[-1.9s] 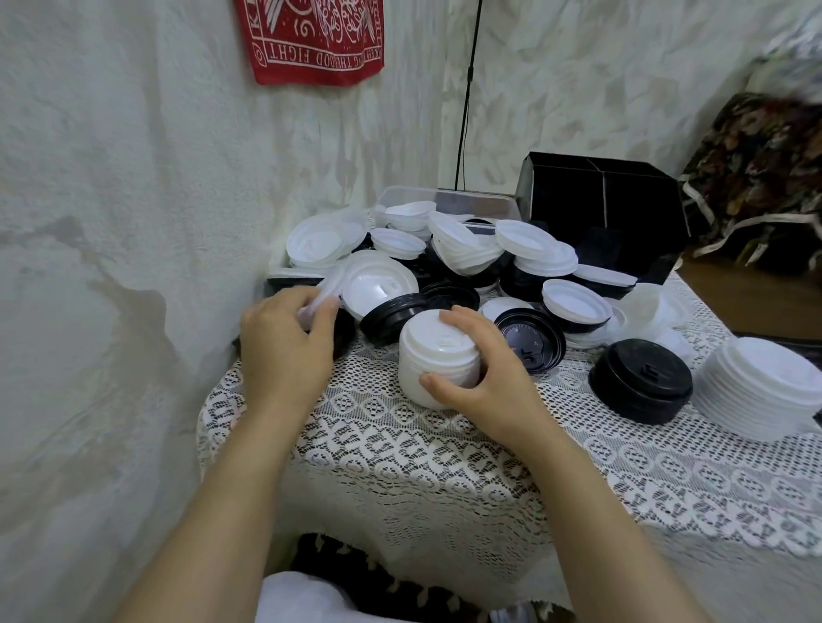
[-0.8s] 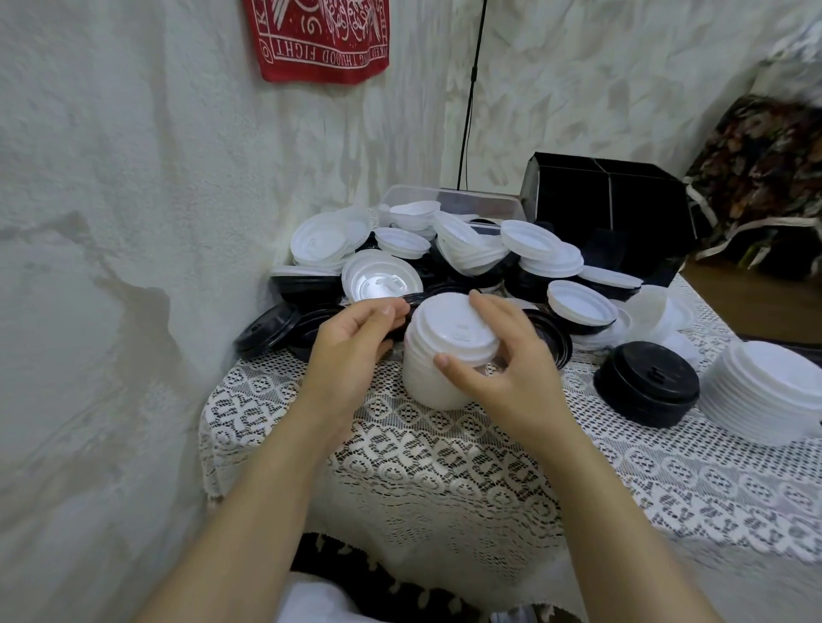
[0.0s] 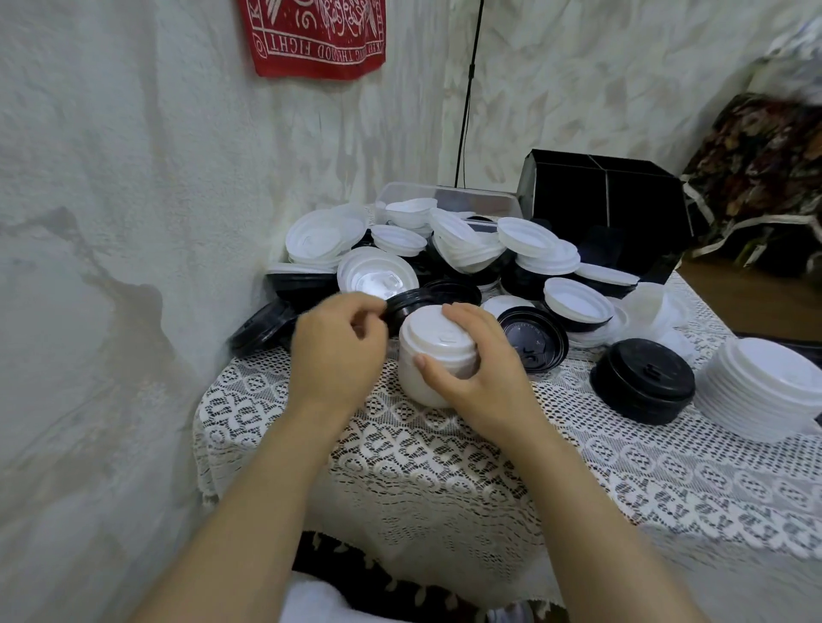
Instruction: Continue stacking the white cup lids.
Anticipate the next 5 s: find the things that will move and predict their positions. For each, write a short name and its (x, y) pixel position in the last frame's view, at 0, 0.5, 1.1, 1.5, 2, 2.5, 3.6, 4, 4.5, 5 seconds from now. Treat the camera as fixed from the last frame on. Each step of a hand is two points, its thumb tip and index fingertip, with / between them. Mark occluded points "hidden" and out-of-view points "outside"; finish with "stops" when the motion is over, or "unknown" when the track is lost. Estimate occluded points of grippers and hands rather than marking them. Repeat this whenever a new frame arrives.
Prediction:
white cup lid: (378, 277) (389, 278) (407, 275) (411, 343) (439, 312) (510, 281) (444, 324) stops
white cup lid: hidden hidden hidden hidden hidden (361, 346) (365, 412) (361, 397) (378, 298) (438, 315)
left hand: (367, 312)/(382, 296) (361, 312)/(372, 299) (372, 272)/(384, 263) (385, 271)/(416, 289) (384, 268)/(421, 279) (332, 299)/(353, 284) (420, 336)/(419, 302) (377, 443)/(375, 330) (427, 295)/(400, 289) (403, 322)/(397, 288)
right hand: (412, 358)/(437, 305) (415, 360)/(438, 307) (411, 352)/(458, 278) (397, 397)/(416, 282) (414, 367)/(457, 253) (490, 283)/(521, 251) (423, 343)/(443, 299) (424, 349)/(442, 301) (389, 367)/(418, 283) (396, 352)/(452, 261)

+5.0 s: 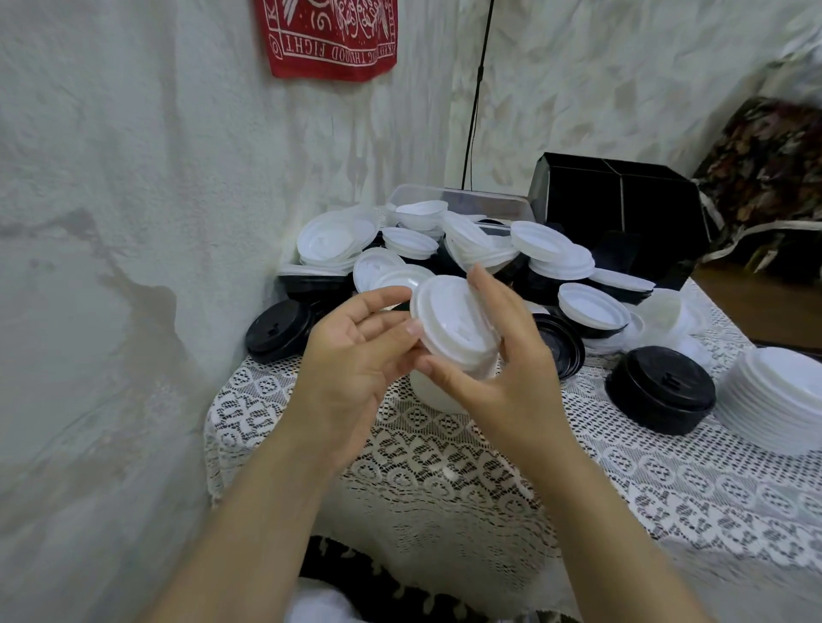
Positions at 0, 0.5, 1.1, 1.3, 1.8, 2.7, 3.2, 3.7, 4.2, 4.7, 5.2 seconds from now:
white cup lid: (455, 320) (502, 310) (455, 330) stops
white cup lid: (376, 267) (376, 267) (376, 267) (376, 267) (376, 267) (388, 263) (405, 270) (392, 233) (462, 245) (451, 264) (507, 261)
left hand: (421, 327)/(414, 292) (432, 359)/(422, 310) (450, 384)/(438, 316) (440, 374)/(427, 302) (359, 296)/(371, 262) (396, 284)/(391, 281) (419, 296)/(404, 304) (404, 269)/(405, 263) (435, 286)/(474, 270) (435, 260)/(455, 264) (359, 250)/(367, 240)
right hand: (412, 357)/(468, 265) (472, 331)/(491, 289) (426, 360)/(432, 324) (425, 360)/(431, 324) (421, 378)/(428, 333) (422, 377)/(428, 330) (421, 379)/(430, 331) (416, 375)/(431, 316) (421, 280)/(467, 208) (417, 296)/(444, 215) (476, 273)/(500, 223)

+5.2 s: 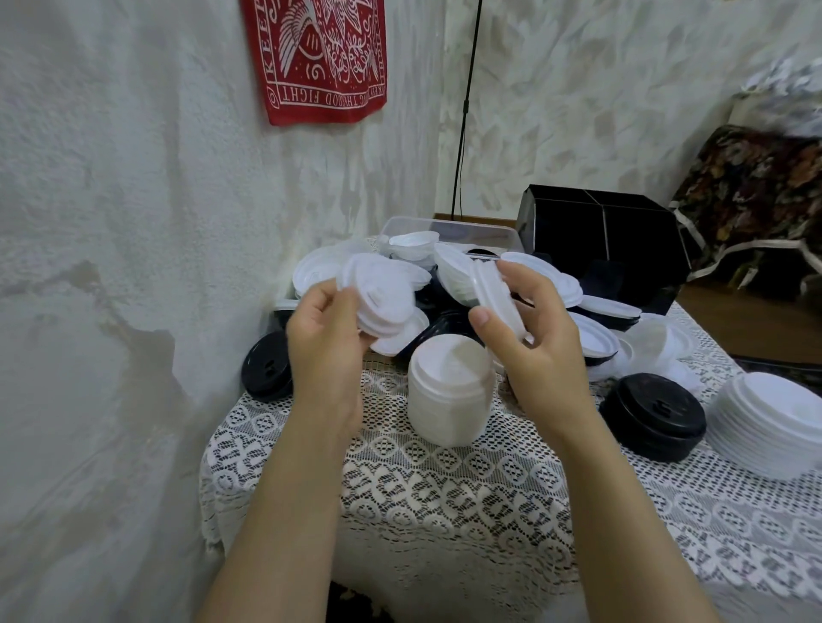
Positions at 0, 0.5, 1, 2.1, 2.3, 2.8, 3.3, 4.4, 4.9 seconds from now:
white cup lid: (498, 302) (462, 343) (456, 344) (454, 360) (454, 360) (454, 360) hidden hidden hidden
white cup lid: (378, 293) (390, 310) (380, 319) (409, 315) (438, 303) (518, 320) (463, 356) (468, 370) (468, 370)
white cup lid: (402, 334) (402, 334) (402, 334) (402, 334) (402, 334) (402, 334) (402, 334) (390, 324) (418, 352)
left hand: (355, 290)/(363, 280) (419, 309)/(418, 344) (413, 331)/(414, 347) (373, 314)/(374, 276) (413, 326)/(387, 273) (404, 321)/(408, 294) (411, 345)/(429, 317) (381, 321)/(381, 323) (377, 298)/(393, 292)
right hand: (469, 313)/(490, 263) (468, 390)/(441, 308) (463, 388)/(451, 325) (441, 390)/(437, 348) (445, 364)/(472, 292) (475, 341)/(498, 281) (445, 384)/(437, 326) (431, 384)/(427, 343) (419, 397)/(434, 295)

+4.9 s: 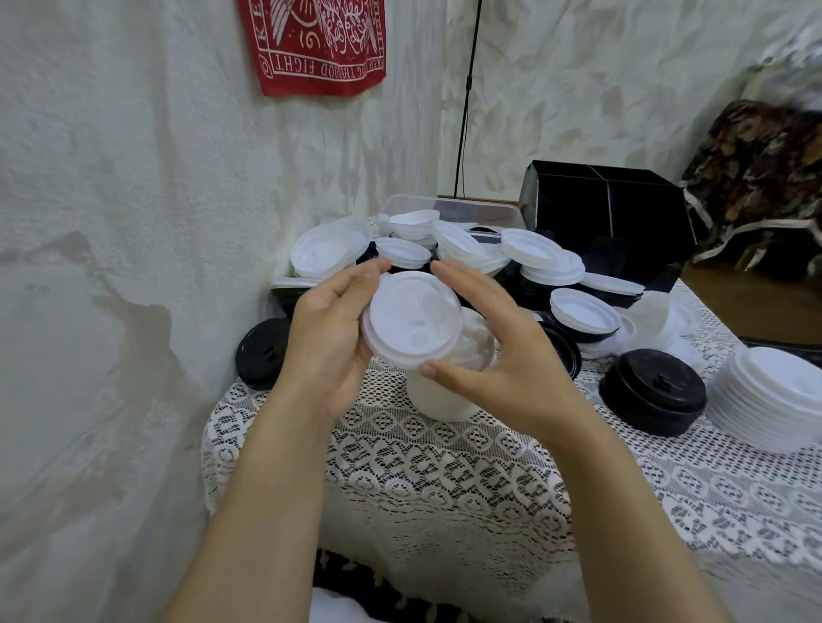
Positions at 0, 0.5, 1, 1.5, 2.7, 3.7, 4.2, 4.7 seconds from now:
white cup lid: (412, 319) (512, 291) (453, 320) (453, 328) (453, 328) (453, 328) hidden hidden
white cup lid: hidden (371, 292) (371, 292) (371, 292) (417, 264) (502, 271) (451, 321) (450, 324)
white cup lid: hidden hidden hidden hidden hidden (361, 260) (379, 290) (384, 275)
left hand: (374, 272)/(391, 265) (399, 299)/(413, 278) (412, 313)/(433, 293) (373, 318)/(386, 296) (448, 318)/(436, 267) (358, 280)/(367, 284) (378, 306)/(392, 305) (383, 295)/(396, 296)
right hand: (416, 370)/(431, 267) (496, 321)/(508, 255) (441, 351)/(434, 302) (425, 358)/(428, 317) (400, 318)/(439, 246) (487, 298)/(510, 259) (436, 358)/(438, 314) (436, 350)/(442, 320)

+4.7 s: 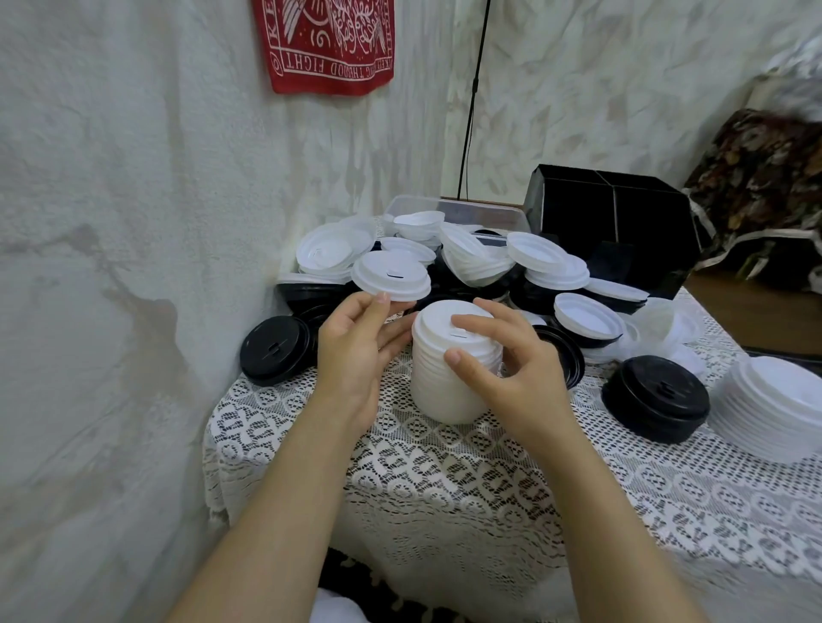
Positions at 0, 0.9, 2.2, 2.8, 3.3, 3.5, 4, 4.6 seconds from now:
stack of white cup lids: (453, 365) (453, 365) (457, 368) (461, 364) (526, 348) (626, 336) outside outside
white cup lid: (390, 275) (465, 289) (463, 330) (459, 326) (509, 309) (590, 295) outside outside
left hand: (388, 295)/(401, 297) (443, 323)/(470, 311) (435, 338)/(453, 311) (435, 325)/(454, 305) (468, 303)/(492, 280) (547, 290)/(574, 262) (798, 282)/(809, 256) (819, 294)/(810, 275)
right hand: (441, 352)/(448, 322) (442, 336)/(483, 256) (460, 345)/(456, 313) (489, 317)/(474, 304) (544, 305)/(520, 287) (640, 290)/(604, 271) outside outside

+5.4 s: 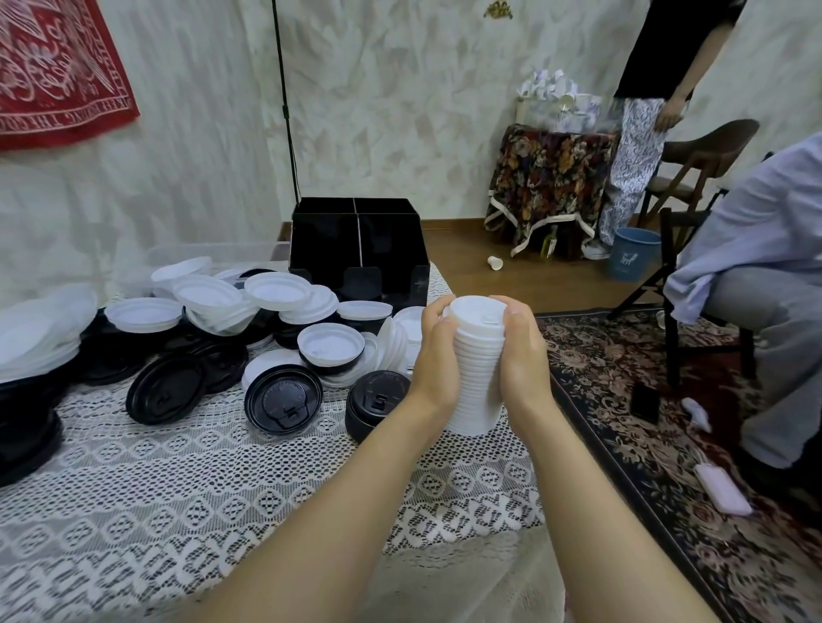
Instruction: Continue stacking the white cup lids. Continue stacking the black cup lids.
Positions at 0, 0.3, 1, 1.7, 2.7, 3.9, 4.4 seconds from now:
stack of white cup lids: (477, 349) (472, 353) (476, 354) (482, 326) (455, 309) (458, 306) (445, 307)
wide stack of white cup lids: (473, 414) (473, 414) (476, 414) (486, 381) (465, 359) (455, 359) (431, 360)
white cup lid: (479, 312) (472, 317) (476, 319) (483, 293) (455, 279) (459, 274) (452, 275)
left hand: (452, 319)/(463, 302) (450, 317)/(460, 309) (482, 295)/(477, 299) (452, 305)/(482, 312) (423, 297)/(442, 292) (445, 290)/(434, 260) (355, 308)/(353, 277)
right hand: (511, 310)/(485, 302) (506, 315)/(481, 306) (506, 350)/(482, 343) (516, 284)/(480, 298) (486, 271)/(455, 284) (483, 285)/(479, 261) (433, 300)/(451, 266)

